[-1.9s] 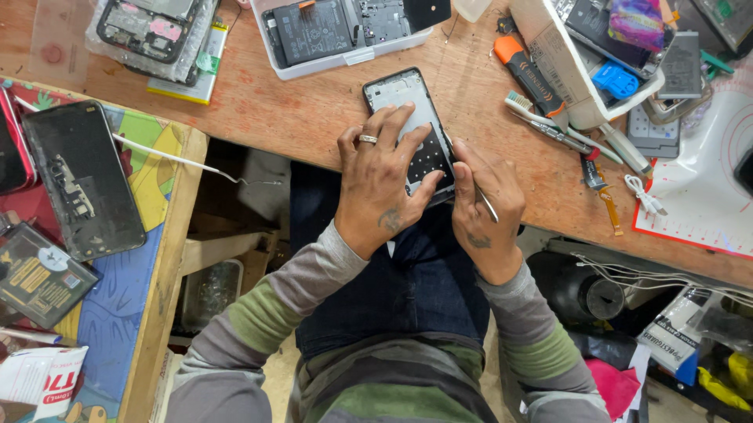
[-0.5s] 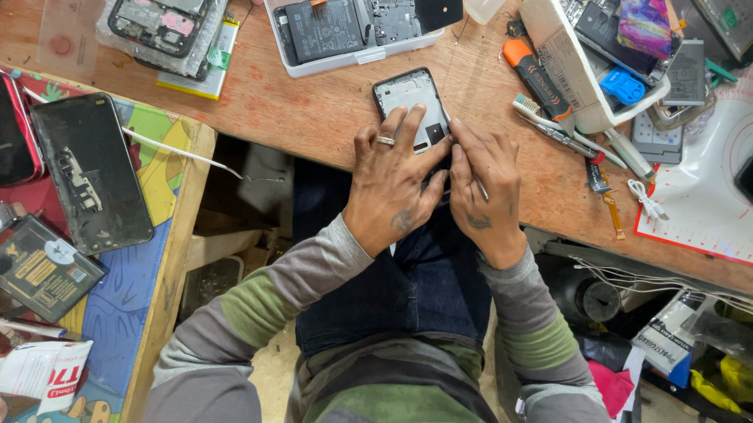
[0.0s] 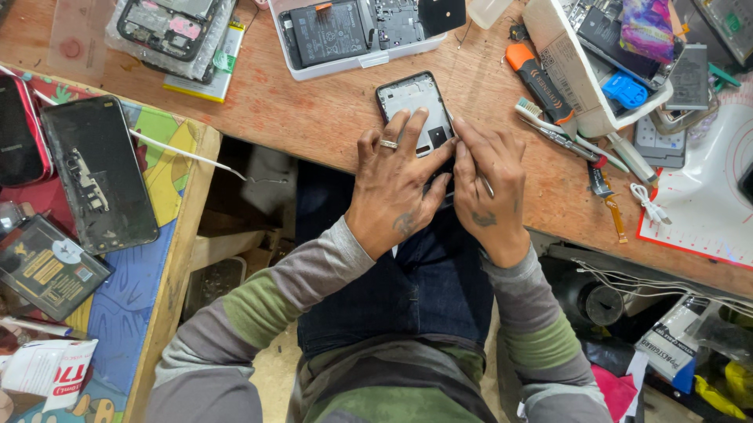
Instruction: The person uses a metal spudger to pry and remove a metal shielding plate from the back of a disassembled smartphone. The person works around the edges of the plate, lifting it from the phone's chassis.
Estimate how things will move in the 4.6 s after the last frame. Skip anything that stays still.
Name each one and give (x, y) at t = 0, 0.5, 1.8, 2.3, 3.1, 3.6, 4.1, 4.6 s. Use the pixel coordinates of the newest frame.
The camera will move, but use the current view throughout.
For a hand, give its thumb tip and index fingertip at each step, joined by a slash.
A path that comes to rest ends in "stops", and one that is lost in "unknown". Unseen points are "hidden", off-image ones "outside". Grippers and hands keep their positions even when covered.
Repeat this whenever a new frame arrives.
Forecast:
smartphone chassis with silver plate: (424, 140) (422, 140) (422, 139) (423, 140) (425, 142) (422, 146) (435, 150) (435, 145)
metal tweezers: (474, 165) (471, 145) (471, 126) (474, 121) (507, 132) (488, 133) (500, 137) (445, 168)
left hand: (445, 180)/(454, 139) (444, 180)/(453, 139) (446, 182)/(453, 137) (447, 180)/(455, 137) (440, 172)/(440, 137) (366, 106)/(368, 82) (369, 112)/(377, 98) (379, 116)/(373, 115)
right hand: (463, 147)/(458, 121) (460, 135)/(454, 109) (457, 111)/(451, 91) (461, 111)/(454, 89) (504, 124)/(486, 105) (456, 142)/(464, 129) (490, 144)/(500, 95) (431, 167)/(434, 151)

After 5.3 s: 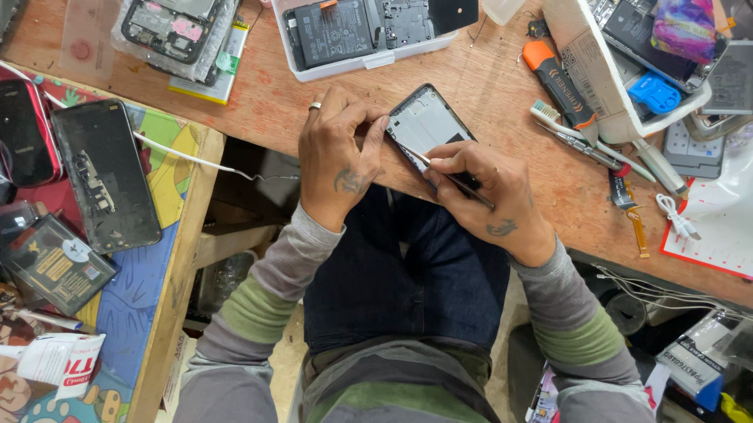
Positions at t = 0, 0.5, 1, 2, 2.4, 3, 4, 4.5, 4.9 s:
metal tweezers: (447, 175) (439, 171) (434, 167) (442, 168) (441, 164) (525, 149) (528, 123) (529, 106) (576, 113)
left hand: (385, 120)/(379, 119) (387, 120)/(379, 121) (382, 123)/(382, 118) (384, 123)/(385, 117) (383, 124)/(384, 118) (395, 119)/(383, 128) (387, 130)/(374, 134) (458, 221)/(478, 113) (465, 212)/(474, 135)
right hand: (435, 175)/(439, 166) (429, 172)/(435, 166) (425, 168)/(432, 159) (431, 168)/(439, 159) (426, 164)/(436, 156) (487, 168)/(498, 152) (492, 139)/(500, 124) (491, 135)/(507, 115) (540, 125)/(550, 114)

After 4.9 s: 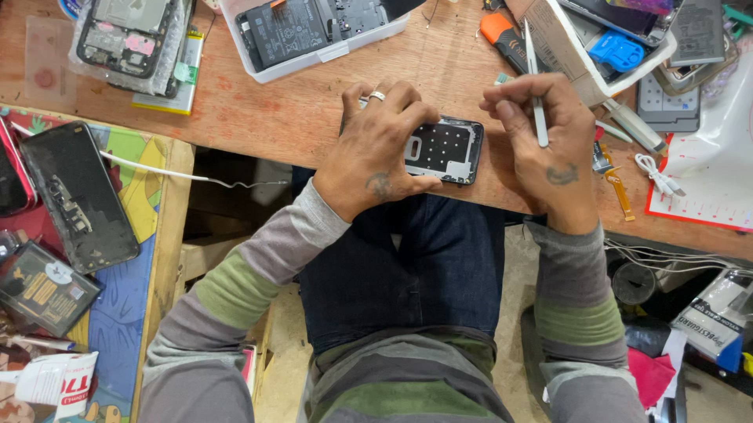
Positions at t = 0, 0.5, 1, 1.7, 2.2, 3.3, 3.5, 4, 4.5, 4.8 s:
metal tweezers: (534, 85) (533, 109) (516, 85) (525, 86) (516, 83) (479, 125) (478, 126) (476, 125) (488, 142) (474, 185)
left hand: (439, 197)/(437, 119) (442, 187)/(440, 111) (442, 194)/(438, 112) (362, 108)/(365, 92) (378, 115)/(364, 112) (396, 112)/(388, 114) (396, 111)/(388, 113) (394, 113)/(389, 114) (396, 114)/(396, 99) (414, 192)/(396, 187)
right hand: (501, 100)/(508, 89) (494, 144)/(505, 112) (476, 121)/(489, 94) (480, 114)/(499, 95) (490, 101)/(498, 65) (476, 128)/(477, 122) (477, 128)/(477, 122) (477, 128)/(475, 121) (492, 139)/(489, 139) (482, 187)/(480, 181)

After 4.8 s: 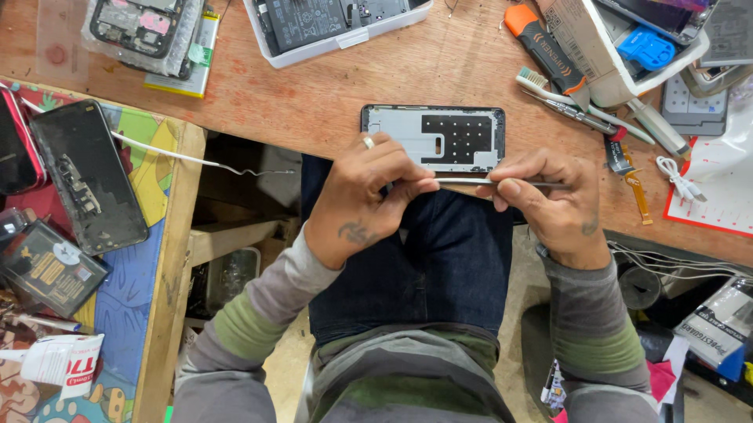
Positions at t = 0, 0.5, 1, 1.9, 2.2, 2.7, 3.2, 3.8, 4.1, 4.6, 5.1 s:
metal tweezers: (497, 182) (515, 122) (467, 103) (479, 98) (480, 99) (482, 96) (481, 98) (481, 99) (479, 94) stops
left hand: (434, 188)/(416, 182) (417, 110)/(407, 101) (399, 76)/(383, 86) (391, 104)/(378, 102) (370, 106)/(360, 104) (385, 101)/(381, 97) (393, 101)/(389, 101) (395, 100)/(387, 98) (364, 109)/(386, 100) (398, 106)/(391, 100) (380, 100)/(390, 90)
right hand: (503, 184)/(500, 179) (502, 140)/(494, 124) (444, 122)/(449, 99) (458, 107)/(458, 98) (457, 107)/(459, 98) (460, 102)/(463, 98) (457, 103)/(460, 99) (458, 104)/(461, 96) (453, 101)/(464, 96) (454, 98)/(466, 91) (455, 97)/(470, 93)

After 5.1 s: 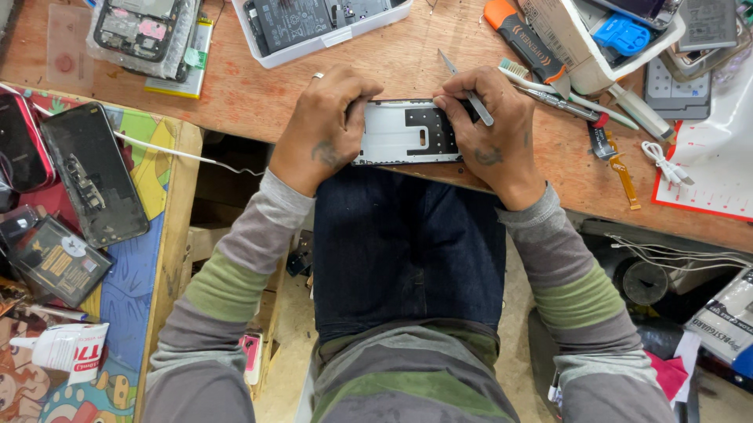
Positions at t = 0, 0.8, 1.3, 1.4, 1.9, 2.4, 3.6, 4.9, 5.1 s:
left hand: (368, 99)/(377, 89) (381, 100)/(379, 97) (350, 70)/(338, 96) (371, 91)/(352, 94) (377, 99)/(372, 97) (350, 103)/(360, 87) (351, 98)/(362, 95) (361, 98)/(352, 99) (346, 98)/(349, 100)

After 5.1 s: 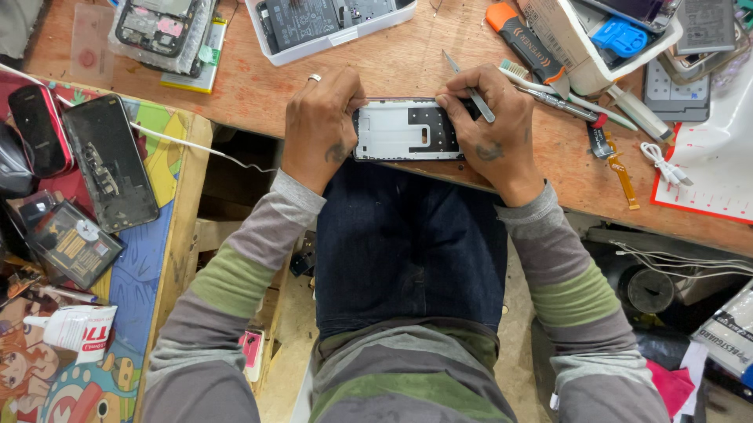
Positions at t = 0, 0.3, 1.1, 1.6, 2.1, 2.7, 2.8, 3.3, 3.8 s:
smartphone chassis with silver plate: (420, 129) (419, 129) (420, 130) (420, 131) (419, 130) (420, 131) (420, 130) (419, 129) (409, 112)
metal tweezers: (468, 87) (468, 86) (469, 88) (468, 88) (469, 87) (470, 88) (470, 88) (470, 87) (487, 85)
left hand: (349, 97)/(352, 100) (352, 91)/(347, 91) (395, 101)/(384, 99) (361, 115)/(387, 81) (365, 111)/(396, 83) (361, 102)/(381, 75) (365, 90)/(369, 75) (342, 128)/(330, 122) (372, 117)/(350, 85)
right hand: (441, 94)/(453, 87) (441, 94)/(452, 87) (441, 95)/(453, 89) (442, 95)/(454, 89) (442, 95)/(454, 87) (443, 94)/(455, 88) (442, 95)/(454, 89) (443, 95)/(455, 88) (457, 97)/(470, 88)

